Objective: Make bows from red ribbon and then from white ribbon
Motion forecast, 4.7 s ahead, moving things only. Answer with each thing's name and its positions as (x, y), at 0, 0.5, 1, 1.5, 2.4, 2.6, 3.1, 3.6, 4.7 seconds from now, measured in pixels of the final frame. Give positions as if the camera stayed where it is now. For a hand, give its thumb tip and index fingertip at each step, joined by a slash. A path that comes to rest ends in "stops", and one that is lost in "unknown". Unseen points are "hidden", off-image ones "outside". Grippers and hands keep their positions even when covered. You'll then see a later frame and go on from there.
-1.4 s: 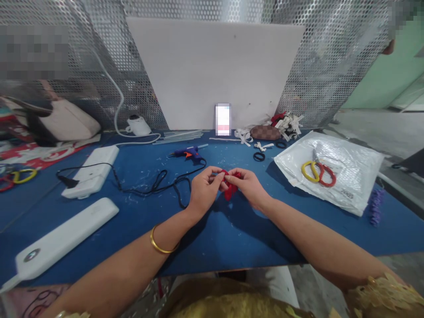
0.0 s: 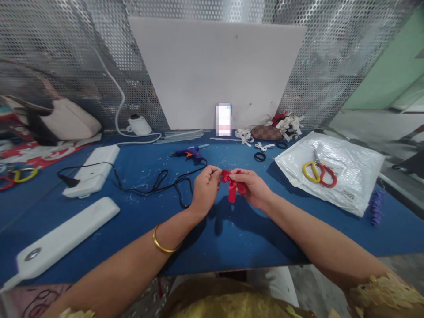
red ribbon bow: (232, 184) (228, 184) (226, 184) (228, 180) (226, 184) (225, 185) (225, 179) (222, 180) (226, 178)
left hand: (217, 169)/(219, 174) (229, 174)/(224, 179) (226, 172)/(223, 182) (225, 170)/(226, 176) (229, 175)/(225, 180) (230, 175)/(229, 178) (226, 172)/(225, 175) stops
right hand: (230, 176)/(232, 178) (227, 178)/(228, 181) (229, 177)/(230, 180) (230, 175)/(230, 178) (228, 175)/(232, 181) (229, 176)/(232, 181) (227, 176)/(228, 181) (224, 184)/(230, 194) (222, 186)/(227, 197)

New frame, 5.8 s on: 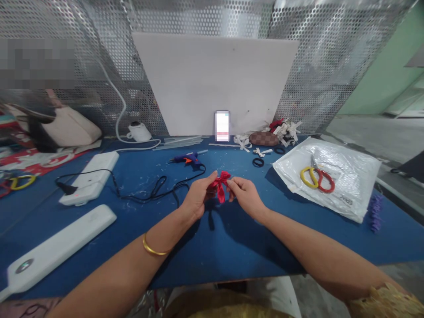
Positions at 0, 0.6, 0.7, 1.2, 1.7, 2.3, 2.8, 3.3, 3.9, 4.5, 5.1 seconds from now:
red ribbon bow: (221, 185) (218, 190) (219, 189) (222, 184) (222, 187) (226, 188) (224, 190) (224, 192) (226, 188) (228, 189) (226, 192)
left hand: (221, 175)/(223, 182) (225, 186)/(224, 187) (226, 184)/(224, 186) (223, 176)/(223, 185) (224, 186)/(222, 186) (227, 182)/(226, 185) (225, 180)/(224, 182) stops
right hand: (227, 181)/(227, 193) (220, 202)/(222, 208) (221, 198)/(224, 206) (219, 189)/(224, 199) (219, 199)/(221, 206) (232, 174)/(232, 185) (229, 181)/(230, 190) (229, 182)/(231, 187) (228, 180)/(231, 184) (228, 180)/(229, 185) (225, 185)/(227, 188)

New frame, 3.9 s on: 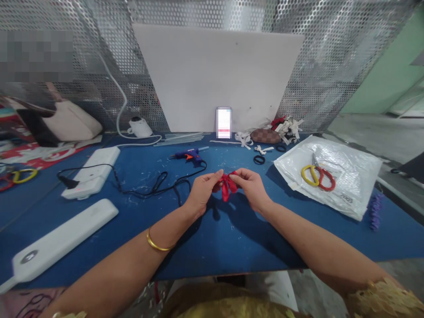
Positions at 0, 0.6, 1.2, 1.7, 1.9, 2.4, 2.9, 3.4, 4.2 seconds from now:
left hand: (225, 172)/(224, 183) (226, 174)/(225, 177) (224, 175)/(224, 178) (229, 178)/(227, 181) (230, 180)/(229, 180) (226, 180)/(227, 179) (224, 177)/(224, 181) (228, 177)/(227, 183) (229, 178)/(226, 183)
right hand: (229, 176)/(232, 181) (229, 177)/(230, 181) (226, 181)/(228, 184) (232, 175)/(231, 177) (232, 174)/(232, 178) (230, 176)/(230, 180) (224, 183)/(226, 187) (225, 183)/(229, 189) (234, 172)/(231, 176)

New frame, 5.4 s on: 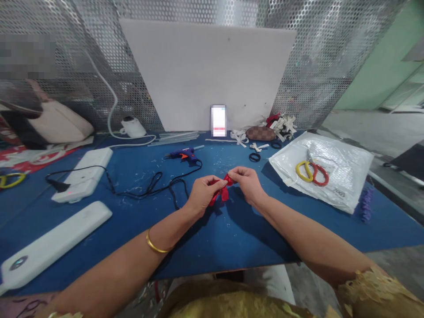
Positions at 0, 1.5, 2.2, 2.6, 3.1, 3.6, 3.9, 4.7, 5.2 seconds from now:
red ribbon bow: (223, 187) (218, 185) (221, 179) (221, 181) (220, 183) (219, 184) (220, 183) (221, 188) (218, 183)
left hand: (229, 182)/(225, 187) (220, 177)/(221, 177) (220, 172)/(220, 175) (218, 172)/(219, 175) (217, 169)/(219, 178) (221, 175)/(220, 180) (221, 173)/(220, 181) (228, 185)/(224, 187) (221, 176)/(219, 178)
right hand: (229, 172)/(230, 176) (224, 176)/(230, 183) (231, 164)/(229, 177) (218, 181)/(221, 186) (219, 184)/(221, 188) (220, 184)/(225, 191) (225, 171)/(225, 175) (224, 174)/(226, 182) (222, 179)/(224, 180)

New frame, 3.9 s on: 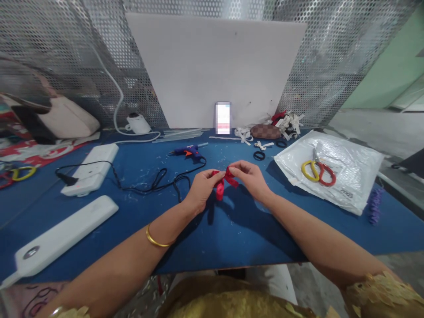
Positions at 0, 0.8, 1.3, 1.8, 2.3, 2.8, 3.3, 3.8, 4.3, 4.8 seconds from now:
left hand: (226, 171)/(225, 179) (233, 183)/(229, 185) (226, 174)/(224, 175) (228, 174)/(226, 175) (225, 171)/(224, 174) (229, 174)/(228, 179) (225, 170)/(225, 175) (225, 172)/(224, 176) (222, 166)/(224, 174) (227, 172)/(225, 173)
right hand: (231, 168)/(230, 172) (229, 172)/(231, 180) (227, 176)/(229, 178) (229, 170)/(229, 174) (235, 168)/(235, 174) (230, 171)/(233, 176) (230, 171)/(232, 175) (224, 179)/(228, 183) (227, 174)/(231, 181) (228, 173)/(228, 179)

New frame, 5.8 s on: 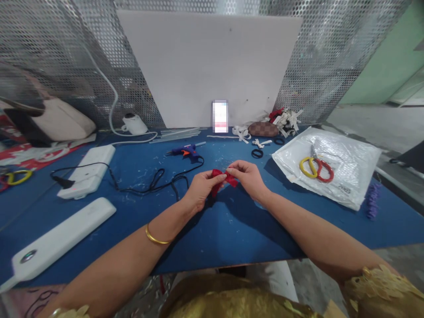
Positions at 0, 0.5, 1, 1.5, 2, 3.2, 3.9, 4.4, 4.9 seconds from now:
left hand: (229, 175)/(226, 178) (228, 175)/(225, 179) (223, 172)/(221, 174) (222, 173)/(219, 173) (226, 172)/(225, 176) (221, 168)/(219, 172) (221, 171)/(217, 174) (224, 173)/(220, 176) (219, 174)/(214, 174)
right hand: (227, 170)/(228, 172) (230, 165)/(230, 175) (222, 175)/(225, 184) (220, 183)/(226, 193) (217, 183)/(218, 192) (220, 176)/(225, 185) (221, 179)/(223, 187) (218, 183)/(220, 194) (219, 182)/(227, 193)

